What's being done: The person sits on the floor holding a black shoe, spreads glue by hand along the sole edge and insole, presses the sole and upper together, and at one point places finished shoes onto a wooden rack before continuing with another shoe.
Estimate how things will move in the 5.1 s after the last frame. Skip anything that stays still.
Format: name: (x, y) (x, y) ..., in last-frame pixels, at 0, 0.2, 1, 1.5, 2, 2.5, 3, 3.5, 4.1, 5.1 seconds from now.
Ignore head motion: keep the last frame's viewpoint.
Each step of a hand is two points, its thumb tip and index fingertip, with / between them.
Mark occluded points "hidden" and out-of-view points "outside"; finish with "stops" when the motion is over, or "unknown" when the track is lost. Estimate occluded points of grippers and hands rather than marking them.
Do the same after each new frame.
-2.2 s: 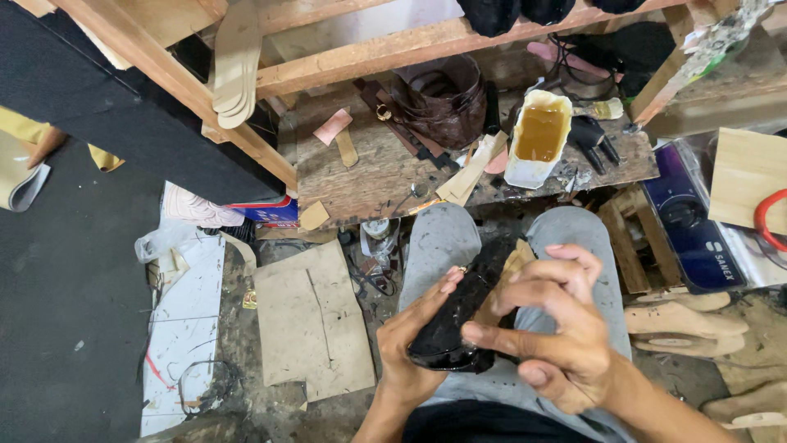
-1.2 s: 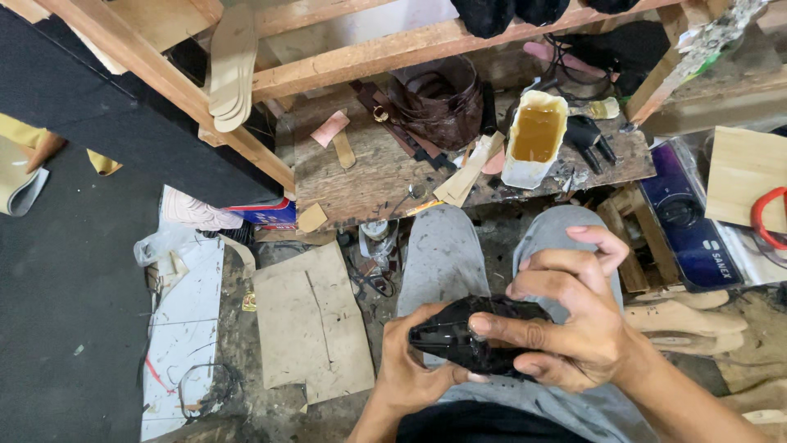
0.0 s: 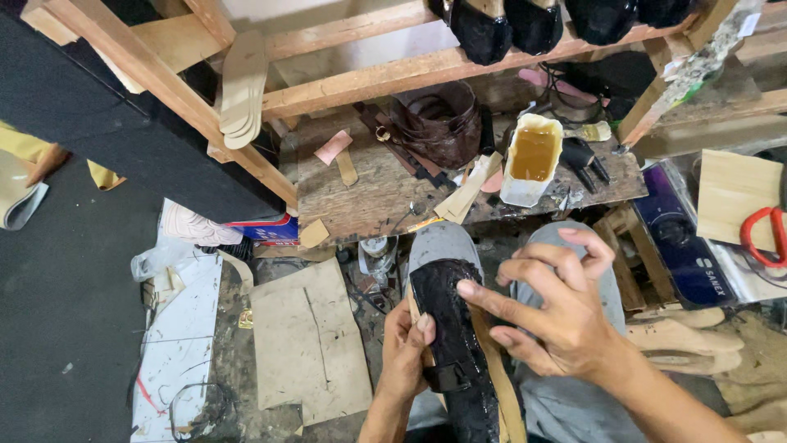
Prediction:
black shoe on wooden last: (465, 348) (466, 353) (458, 359) (459, 359) (463, 360) (407, 275) (421, 300) (419, 296) (426, 107) outside
left hand: (429, 318)/(444, 292) (430, 315)/(449, 297) (424, 306)/(457, 300) (424, 306)/(460, 301) (430, 314)/(461, 300) (379, 303)/(369, 285) (395, 348)/(384, 301) (396, 340)/(382, 302) (403, 209)/(358, 162) outside
right hand: (489, 326)/(468, 281) (485, 328)/(466, 281) (481, 355)/(461, 317) (493, 377)/(467, 341) (496, 321)/(480, 278) (555, 263)/(540, 230) (498, 300)/(464, 270) (506, 277)/(481, 267) (554, 256)/(553, 226) (611, 129)/(674, 64)

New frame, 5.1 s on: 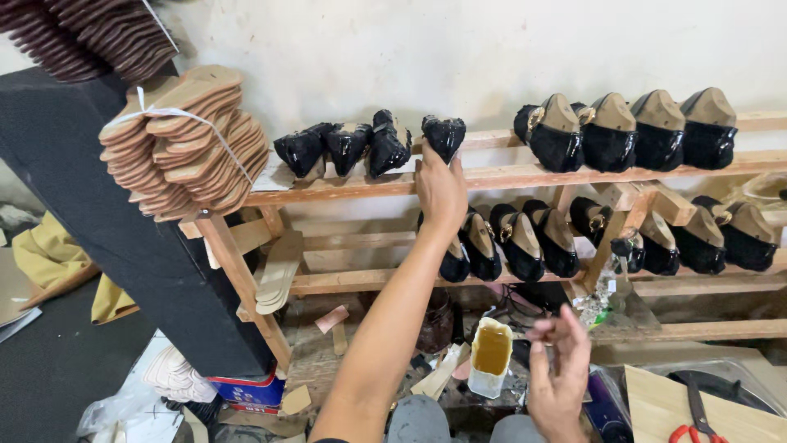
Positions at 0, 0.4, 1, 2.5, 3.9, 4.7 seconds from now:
left hand: (456, 155)/(425, 137) (454, 186)/(430, 153) (415, 173)/(383, 135) (413, 155)/(397, 148) (377, 155)/(355, 160) (379, 158)/(360, 167)
right hand: (536, 342)/(565, 307) (437, 144)/(523, 101) (439, 153)/(523, 116) (437, 156)/(513, 115) (423, 180)/(459, 127) (393, 163)/(431, 110)

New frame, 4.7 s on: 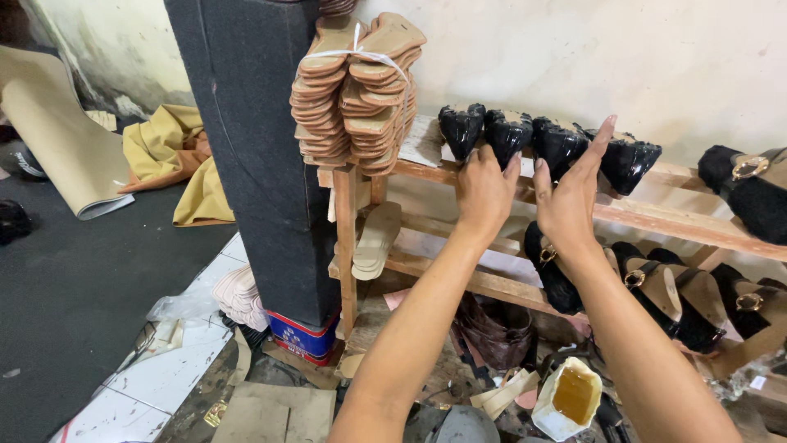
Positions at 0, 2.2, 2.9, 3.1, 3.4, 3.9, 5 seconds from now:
black buckled shoe on wooden last: (751, 190) (733, 342) outside outside outside outside outside
left hand: (520, 153)/(493, 156) outside/(441, 421) outside outside outside/(457, 425) outside/(467, 431) outside
right hand: (539, 163)/(615, 117) (770, 407)/outside outside outside outside outside/(567, 436) (596, 437)/(580, 419)

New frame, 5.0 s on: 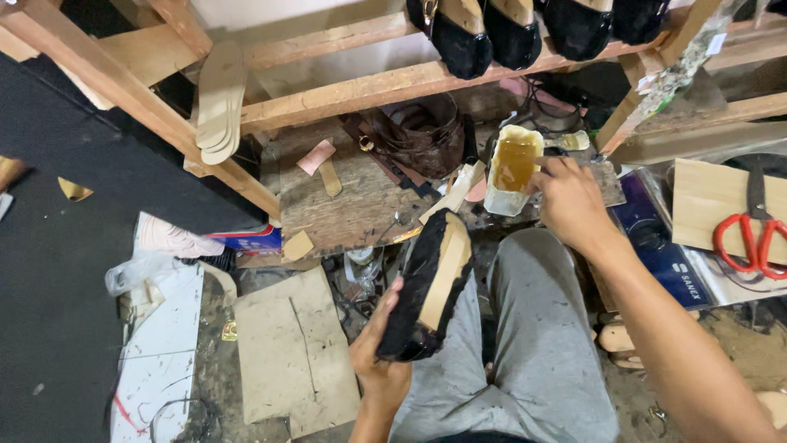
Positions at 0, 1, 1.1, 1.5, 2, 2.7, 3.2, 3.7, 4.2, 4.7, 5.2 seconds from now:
black buckled shoe on wooden last: (429, 285) (469, 289) (464, 292) (464, 293) (462, 292) (468, 303) (450, 295) (433, 289) (453, 281) (461, 291) (459, 292)
left hand: (410, 324)/(393, 291) (449, 356)/(447, 343) (446, 355)/(444, 342) (447, 355)/(440, 341) (444, 352)/(437, 340) (446, 364)/(440, 351) (439, 345)/(418, 322) (419, 328)/(406, 307) (441, 336)/(437, 320) (445, 342)/(441, 328) (449, 341)/(440, 325)
right hand: (548, 197)/(530, 188) (524, 377)/(493, 306) (538, 379)/(495, 319) (522, 392)/(486, 334) (524, 385)/(485, 338) (521, 342)/(493, 301) (553, 254)/(519, 234) (537, 186)/(516, 170) (501, 347)/(468, 282) (520, 360)/(479, 297) (531, 369)/(483, 312)

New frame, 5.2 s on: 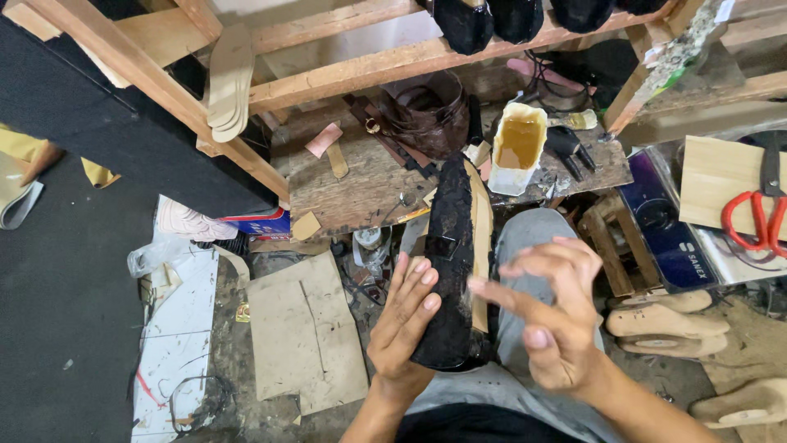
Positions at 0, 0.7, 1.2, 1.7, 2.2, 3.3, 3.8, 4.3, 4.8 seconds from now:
black buckled shoe on wooden last: (457, 263) (455, 262) (454, 263) (455, 263) (454, 264) (465, 273) (470, 286) (472, 294) (471, 305)
left hand: (447, 311)/(437, 294) (448, 309)/(437, 289) (448, 311)/(438, 289) (450, 310)/(437, 288) (447, 311)/(437, 289) (455, 312)/(443, 281) (449, 316)/(443, 276) (455, 323)/(449, 281) (461, 336)/(453, 284)
right hand: (523, 332)/(479, 281) (511, 342)/(471, 290) (512, 340)/(475, 290) (502, 357)/(465, 306) (502, 346)/(469, 305) (512, 347)/(471, 308) (502, 354)/(473, 315) (511, 354)/(472, 314) (511, 360)/(476, 308)

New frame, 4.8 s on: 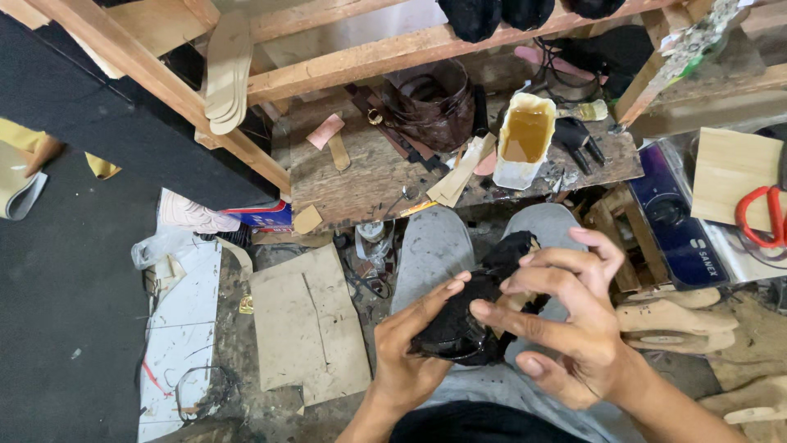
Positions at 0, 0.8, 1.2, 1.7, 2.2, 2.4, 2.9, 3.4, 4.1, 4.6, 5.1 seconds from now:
black buckled shoe on wooden last: (477, 303) (483, 320) (484, 327) (484, 324) (478, 299) (472, 291) (453, 271) (452, 272) (464, 286) (461, 294) (461, 291)
left hand: (466, 333)/(458, 281) (464, 347)/(464, 284) (481, 357)/(469, 290) (478, 359)/(468, 290) (456, 331)/(457, 284) (459, 321)/(453, 285) (449, 313)/(444, 282) (443, 314)/(443, 284) (427, 307)/(419, 266) (390, 254)/(404, 237) (401, 227)/(424, 220)
right hand: (518, 361)/(482, 307) (515, 363)/(488, 316) (516, 366)/(484, 320) (504, 368)/(483, 329) (519, 368)/(483, 332) (523, 372)/(486, 336) (513, 351)/(481, 318) (515, 344)/(484, 311) (596, 250)/(612, 186) (530, 344)/(562, 243) (512, 350)/(562, 258)

